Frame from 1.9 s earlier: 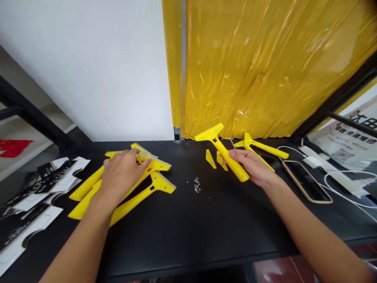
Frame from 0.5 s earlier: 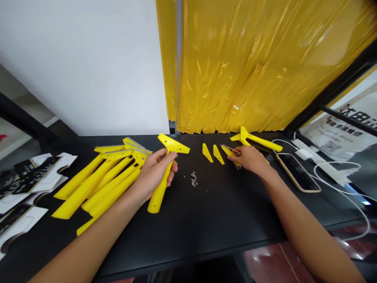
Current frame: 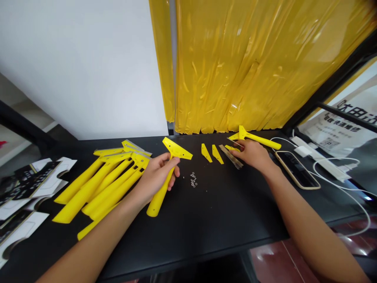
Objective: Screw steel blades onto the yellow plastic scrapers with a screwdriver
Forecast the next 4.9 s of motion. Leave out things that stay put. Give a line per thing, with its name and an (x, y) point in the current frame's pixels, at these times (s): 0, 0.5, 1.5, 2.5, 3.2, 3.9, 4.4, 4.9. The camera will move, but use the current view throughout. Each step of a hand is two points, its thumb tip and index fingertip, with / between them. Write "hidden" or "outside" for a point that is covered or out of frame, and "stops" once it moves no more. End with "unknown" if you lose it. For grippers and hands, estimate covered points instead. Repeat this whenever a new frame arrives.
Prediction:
yellow plastic scraper: (167, 173) (168, 177) (169, 204) (158, 189) (155, 185) (157, 189) (158, 191) (157, 192)
small screwdriver: (241, 145) (232, 151) (203, 168) (226, 154) (218, 154) (219, 157) (219, 155) (222, 157)
steel scraper blade: (230, 156) (232, 157) (198, 182) (180, 165) (171, 159) (176, 162) (180, 165) (178, 165)
left hand: (181, 158)/(179, 165) (185, 163)/(181, 171) (197, 182)/(194, 187) (185, 168)/(177, 186) (180, 161)/(172, 178) (182, 166)/(175, 181) (185, 168)/(177, 184) (185, 169)/(177, 185)
right hand: (231, 152)/(234, 147) (230, 159)/(234, 161) (195, 183)/(198, 174) (210, 153)/(207, 161) (211, 158)/(212, 153) (212, 160)/(215, 156) (218, 156)/(222, 158) (222, 163)/(224, 163)

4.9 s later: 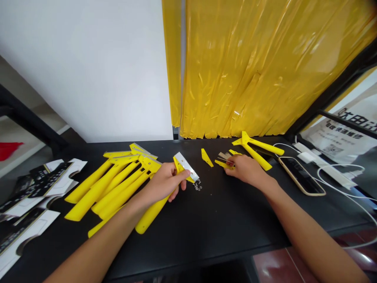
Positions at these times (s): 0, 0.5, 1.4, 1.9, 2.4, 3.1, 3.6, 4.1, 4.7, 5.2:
yellow plastic scraper: (165, 193) (170, 198) (173, 204) (175, 204) (172, 196) (165, 192) (168, 191) (167, 190) (167, 189) (167, 195)
small screwdriver: (227, 161) (225, 156) (209, 174) (205, 181) (221, 163) (205, 179) (205, 171) (201, 175) (205, 172) (195, 178)
steel scraper blade: (187, 167) (193, 172) (199, 182) (200, 176) (197, 172) (188, 166) stops
yellow plastic clamp plate: (221, 164) (221, 157) (202, 178) (199, 183) (193, 173) (185, 169) stops
left hand: (192, 171)/(184, 187) (197, 176)/(191, 190) (200, 185)/(197, 193) (205, 190)/(200, 198) (198, 178)/(189, 190) (192, 173)/(185, 181) (190, 172)/(185, 181) (189, 170)/(183, 180) (190, 170)/(184, 180) (192, 173)/(187, 182)
right hand: (227, 167)/(229, 167) (219, 159)/(226, 162) (203, 181)/(205, 182) (199, 187)/(207, 187) (207, 172)/(207, 173) (202, 185)/(197, 183) (202, 177)/(201, 179) (200, 181)/(199, 178) (202, 176)/(201, 177) (195, 179)/(190, 179)

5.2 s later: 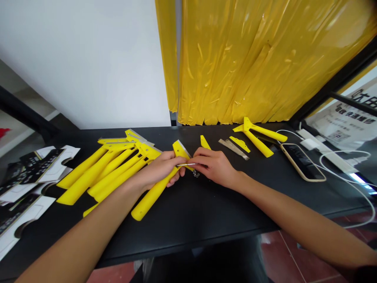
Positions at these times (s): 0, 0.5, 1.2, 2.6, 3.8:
yellow plastic scraper: (163, 182) (164, 179) (177, 166) (171, 167) (181, 185)
small screwdriver: (193, 164) (198, 153) (207, 149) (209, 146) (204, 152)
steel scraper blade: (185, 150) (186, 149) (201, 148) (186, 138) hidden
yellow plastic clamp plate: (181, 154) (183, 154) (197, 153) (185, 143) (195, 158)
left hand: (189, 159)/(183, 168) (189, 158)/(184, 166) (189, 160)/(188, 146) (185, 147)/(177, 148) (200, 165)/(196, 164)
right hand: (192, 165)/(187, 166) (189, 160)/(190, 157) (199, 158)/(204, 160) (202, 152)/(202, 153) (197, 159)/(196, 160)

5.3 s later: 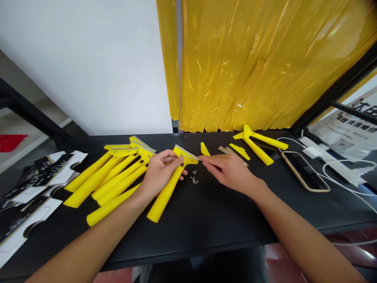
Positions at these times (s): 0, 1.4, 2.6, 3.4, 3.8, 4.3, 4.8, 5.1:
steel scraper blade: (187, 152) (185, 150) (184, 150) (184, 149) (182, 148) (182, 146) stops
yellow plastic clamp plate: (185, 156) (182, 155) (182, 155) (182, 154) (181, 153) (180, 151) stops
left hand: (187, 159)/(180, 161) (186, 160)/(179, 161) (183, 159)/(179, 160) (182, 159)/(179, 160) (181, 158)/(177, 160) (180, 156)/(177, 160) (179, 157)/(178, 155) (179, 156)/(179, 152)
right hand: (206, 165)/(197, 159) (209, 162)/(206, 154) (208, 160)/(208, 156) (207, 159)/(208, 153) (207, 159)/(207, 151) (208, 160)/(207, 158) (207, 160)/(206, 163) (205, 163)/(203, 159)

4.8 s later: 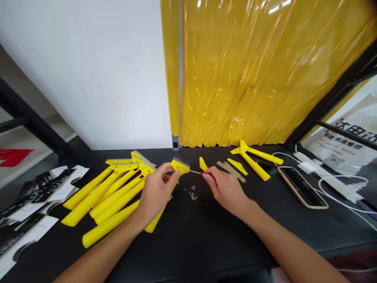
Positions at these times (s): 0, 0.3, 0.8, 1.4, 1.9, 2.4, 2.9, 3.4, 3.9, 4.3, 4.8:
yellow plastic scraper: (167, 193) (167, 193) (167, 194) (167, 195) (166, 195) (145, 178) (146, 180) (150, 184) (153, 188) stops
small screwdriver: (203, 174) (202, 174) (203, 174) (202, 174) (201, 175) (227, 144) (240, 146) (197, 194) (190, 192) (199, 194) (206, 200)
steel scraper blade: (182, 162) (181, 160) (181, 162) (181, 163) (181, 163) (165, 158) (165, 159) (165, 154) stops
yellow plastic clamp plate: (180, 167) (179, 165) (179, 167) (179, 168) (179, 168) (163, 163) stops
left hand: (179, 173)/(179, 171) (179, 171)/(179, 168) (180, 172)/(179, 172) (180, 173)/(179, 171) (180, 174)/(180, 170) (163, 167)/(155, 149) (160, 171)/(152, 148) (169, 167)/(166, 168) (173, 169)/(170, 174) stops
right hand: (205, 176)/(205, 178) (204, 179)/(202, 175) (204, 178)/(203, 175) (205, 177)/(204, 180) (204, 175)/(204, 186) (236, 149)/(229, 150) (237, 149)/(237, 148) (191, 191)/(187, 184) (188, 191)/(186, 190) (197, 193)/(193, 190) (200, 201)/(199, 196)

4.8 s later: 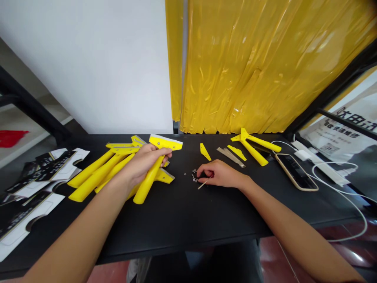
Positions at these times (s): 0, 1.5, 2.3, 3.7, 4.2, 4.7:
yellow plastic scraper: (154, 167) (171, 166) (173, 164) (160, 159) (181, 188) (179, 193)
small screwdriver: (206, 182) (216, 176) hidden (214, 165) (205, 170) (204, 167)
steel scraper blade: (167, 138) (200, 188) (201, 188) (152, 129) (187, 155) (191, 158)
yellow plastic clamp plate: (166, 144) (195, 187) (196, 187) (153, 137) (186, 161) (189, 164)
small silver screw: hidden (200, 168) (200, 170) (146, 141) (181, 162) (187, 165)
left hand: (174, 150)/(171, 157) (192, 175)/(198, 173) (191, 174)/(199, 177) (169, 145)/(171, 148) (198, 167)/(194, 176) (200, 171)/(194, 183)
right hand: (200, 183)/(198, 179) (204, 171)/(202, 168) (204, 171)/(201, 169) (205, 162)/(204, 160) (203, 164)/(199, 165) (200, 169)/(201, 170)

